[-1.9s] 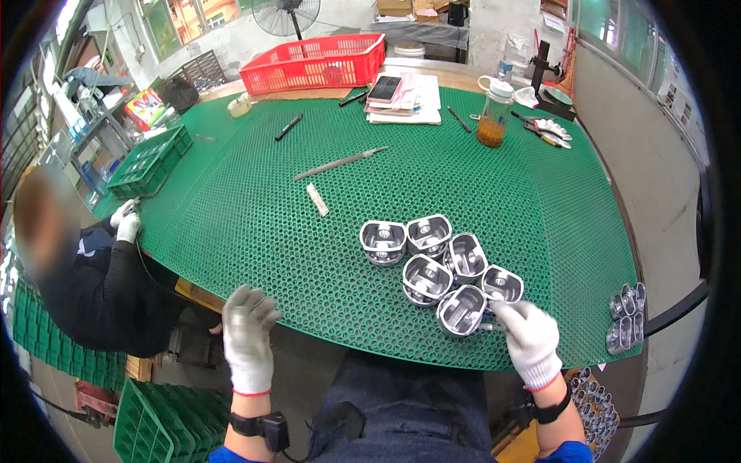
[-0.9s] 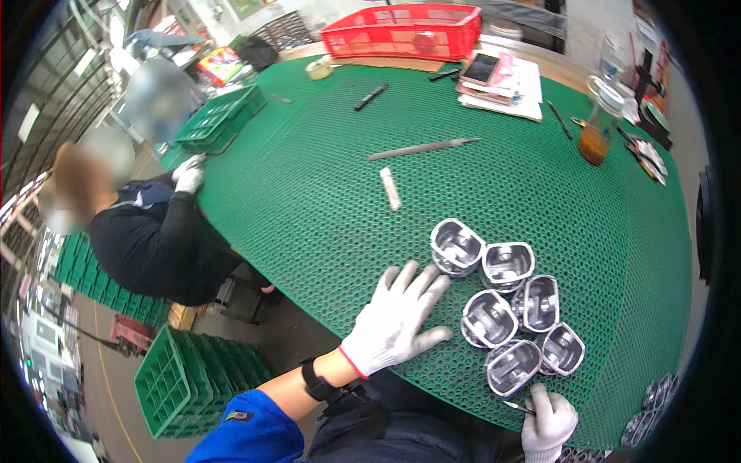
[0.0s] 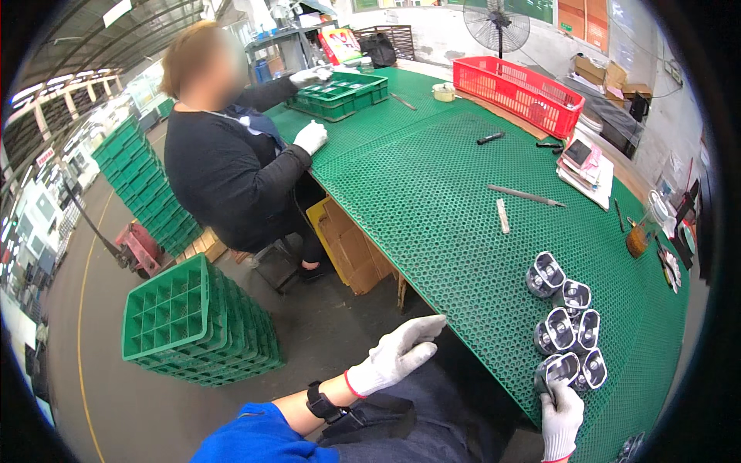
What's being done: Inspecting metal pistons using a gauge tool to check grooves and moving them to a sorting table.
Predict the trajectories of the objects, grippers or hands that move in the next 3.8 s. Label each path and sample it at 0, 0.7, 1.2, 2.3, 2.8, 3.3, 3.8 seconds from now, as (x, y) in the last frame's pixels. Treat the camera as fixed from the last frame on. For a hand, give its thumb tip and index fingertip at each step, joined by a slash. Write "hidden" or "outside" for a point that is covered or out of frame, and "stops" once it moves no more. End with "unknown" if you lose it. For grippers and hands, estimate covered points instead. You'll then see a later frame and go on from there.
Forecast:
silver metal piston: (557, 374) (526, 353) (521, 357) (470, 366) (469, 379) (410, 220) (410, 220)
thin metal hand tool: (546, 388) (526, 373) hidden (482, 399) (523, 365) (551, 378) (556, 385)
left hand: (432, 345)/(437, 315) (351, 264)/(378, 273) (441, 316)/(443, 281) (467, 384)/(470, 315) (466, 350)/(488, 363) (379, 210)/(365, 183) (476, 284)/(482, 273)
right hand: (545, 399)/(551, 388) (529, 381)/(529, 371) (518, 388)/(521, 376) (512, 417)/(504, 396) (535, 386)/(537, 364) (553, 396)/(561, 375) (556, 402)/(567, 377)

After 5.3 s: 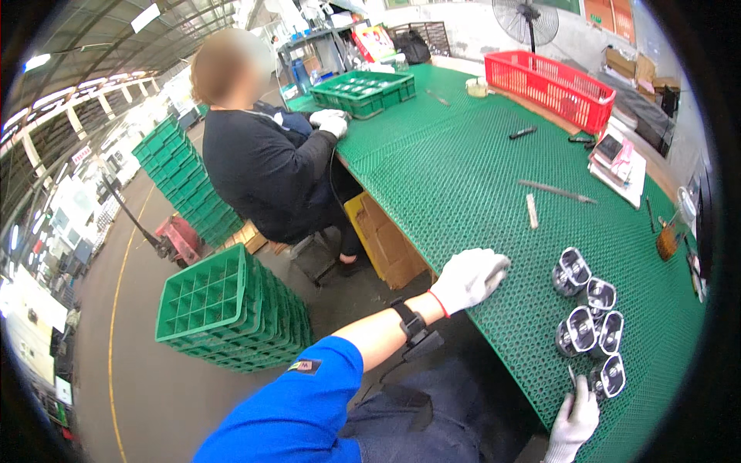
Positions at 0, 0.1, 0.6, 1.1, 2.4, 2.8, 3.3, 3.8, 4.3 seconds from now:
silver metal piston: (577, 332) (577, 332) (577, 336) (479, 341) (477, 229) (477, 229) (477, 229) hidden hidden
silver metal piston: (607, 377) (607, 377) (607, 377) (607, 377) (602, 375) (495, 365) (477, 392) (499, 358) (464, 224)
thin metal hand tool: (573, 377) (573, 377) (572, 367) (479, 365) (596, 386) (502, 431) (508, 378) (484, 410) (602, 347)
left hand: (502, 274)/(505, 264) (502, 274)/(505, 264) (490, 288)/(495, 272) (476, 372)/(478, 298) (445, 222)/(443, 205) (494, 344)/(510, 336) (480, 355)/(498, 374) (509, 359)/(520, 312) (435, 226)/(432, 207)
right hand: (571, 400)/(583, 377) (571, 400)/(583, 378) (572, 379)/(590, 344) (475, 391)/(483, 367) (589, 400)/(600, 392) (498, 423)/(515, 387) (534, 408)/(533, 381) (510, 427)/(493, 414) (595, 360)/(602, 351)

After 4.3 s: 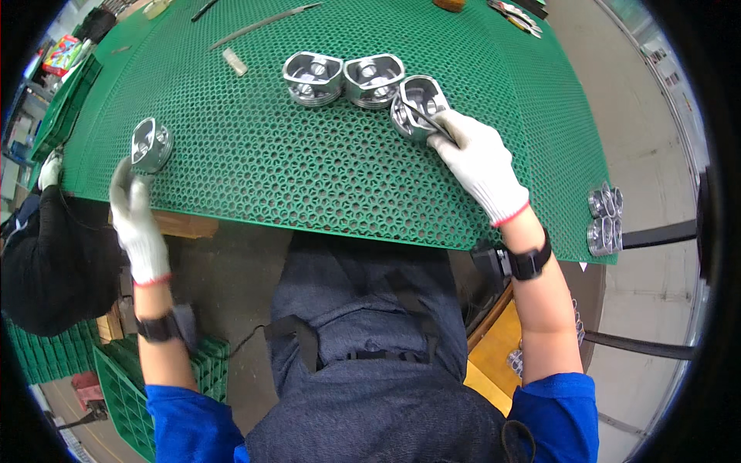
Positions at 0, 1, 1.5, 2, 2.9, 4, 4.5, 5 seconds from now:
silver metal piston: (419, 106) (291, 293) (274, 269) (163, 149) (176, 136) (176, 136) hidden hidden
silver metal piston: (599, 237) (599, 237) (599, 237) (599, 237) (599, 237) (324, 260) (312, 311) (284, 288)
silver metal piston: (600, 203) (600, 203) (600, 203) (600, 203) (588, 197) (405, 128) stops
silver metal piston: (615, 201) (615, 201) (615, 201) (615, 201) (608, 193) (445, 110) stops
thin metal hand tool: (431, 122) (336, 275) (382, 260) hidden hidden hidden (346, 271) (348, 288)
left hand: (137, 178)/(128, 162) (250, 274)/(293, 231) (333, 338)/(246, 187) (138, 155)/(142, 139) (207, 232)/(203, 205) (272, 287)/(296, 206) (272, 302)/(298, 251) (223, 251)/(308, 221)
right hand: (434, 139)/(435, 126) (403, 267)/(371, 246) (405, 277)/(376, 267) (520, 238)/(510, 222) (600, 219)/(599, 201) (352, 338)/(340, 314) (406, 275)/(369, 253) (376, 295)/(354, 280)

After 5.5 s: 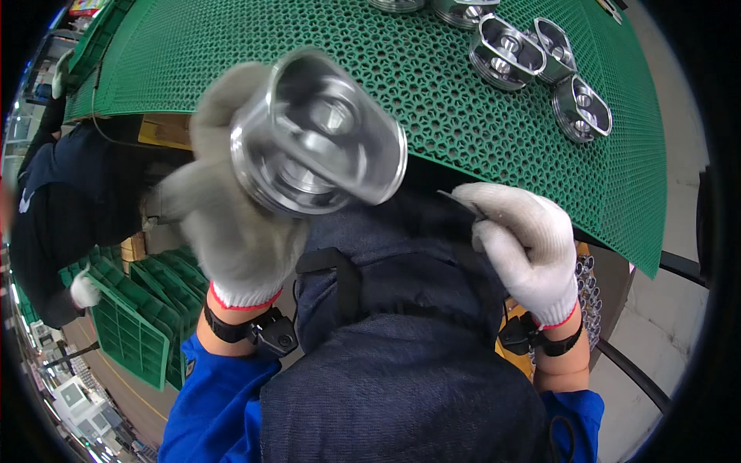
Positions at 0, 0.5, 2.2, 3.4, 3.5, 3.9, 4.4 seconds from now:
silver metal piston: (318, 137) (329, 169) (200, 35) hidden hidden hidden hidden
silver metal piston: (506, 53) (506, 53) (277, 111) (386, 218) (395, 195) (197, 51) (193, 45)
silver metal piston: (581, 110) (581, 110) (581, 110) (581, 110) (581, 110) (573, 108) (326, 163)
thin metal hand tool: (461, 204) (396, 232) (468, 174) (434, 167) (455, 148) (581, 119) hidden
left hand: (140, 196)/(259, 69) (238, 117)/(364, 101) (114, 152)/(249, 61) (332, 157)/(395, 155) (298, 159)/(391, 135) (166, 71)/(160, 57) (211, 124)/(340, 82)
right hand: (477, 232)/(457, 200) (438, 251)/(418, 225) (486, 215)/(467, 177) (489, 191)/(467, 153) (494, 183)/(483, 141) (584, 139)/(588, 122) (449, 235)/(437, 161)

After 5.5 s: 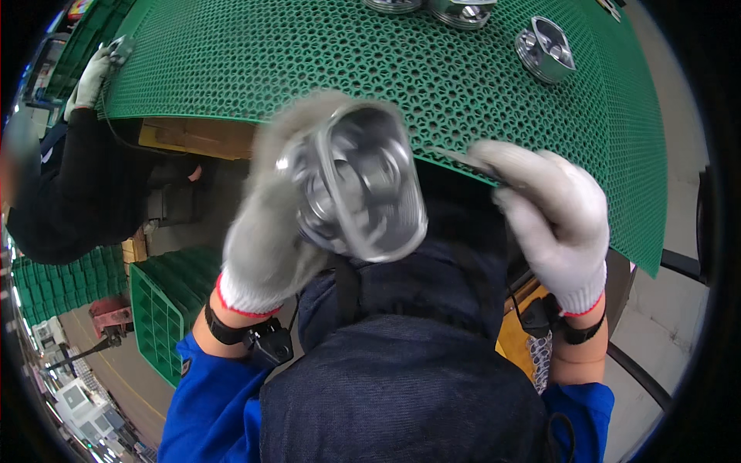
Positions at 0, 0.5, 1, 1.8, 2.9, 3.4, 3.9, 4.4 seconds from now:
silver metal piston: (357, 182) (318, 179) (175, 63) (180, 53) stops
silver metal piston: (544, 50) (544, 50) (541, 49) (333, 191) (343, 158) (337, 174) (236, 52) (217, 45)
thin metal hand tool: (469, 162) (415, 174) (569, 86) (410, 219) (415, 231) (430, 197) (500, 128) (457, 20)
left hand: (317, 158)/(382, 127) (217, 130)/(360, 130) (151, 68)/(159, 62) (325, 209)/(308, 92) (247, 112)/(388, 116) (244, 128)/(373, 127) (201, 49)/(226, 36) (244, 130)/(259, 89)
right hand: (514, 196)/(485, 151) (449, 203)/(432, 168) (558, 98)/(565, 63) (485, 235)/(454, 206) (464, 247)/(436, 220) (460, 223)/(441, 188) (509, 160)/(500, 123) (461, 40)/(460, 27)

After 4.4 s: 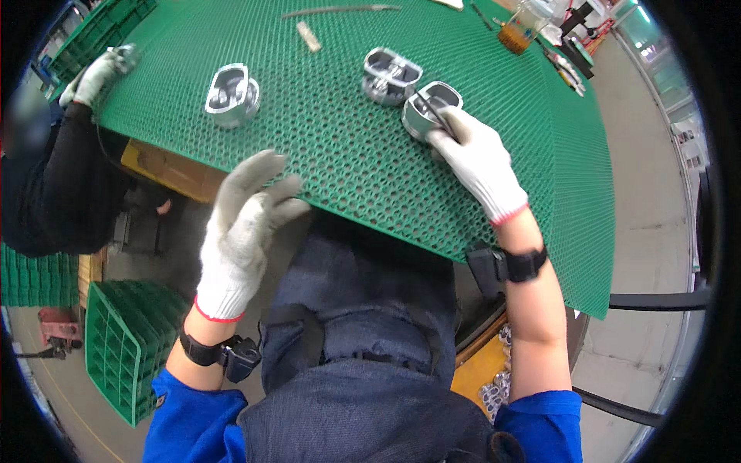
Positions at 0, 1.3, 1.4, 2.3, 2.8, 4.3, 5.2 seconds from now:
silver metal piston: (432, 111) (323, 259) (314, 228) (312, 261) (197, 147) (241, 113) (241, 113)
silver metal piston: (390, 76) (390, 76) (390, 76) (390, 76) (390, 76) (302, 253) (282, 231)
thin metal hand tool: (434, 113) (424, 238) (422, 251) (371, 295) (421, 244) (374, 273) (361, 269)
left hand: (257, 192)/(266, 154) (323, 282)/(295, 166) (329, 286)/(260, 141) (305, 285)/(285, 160) (156, 139)/(168, 113) (242, 220)/(299, 177) (231, 199)/(315, 187)
right hand: (435, 132)/(435, 119) (419, 314)/(393, 299) (444, 280)/(424, 253) (407, 307)/(388, 286) (433, 268)/(409, 251) (400, 289)/(384, 268) (397, 286)/(375, 261)

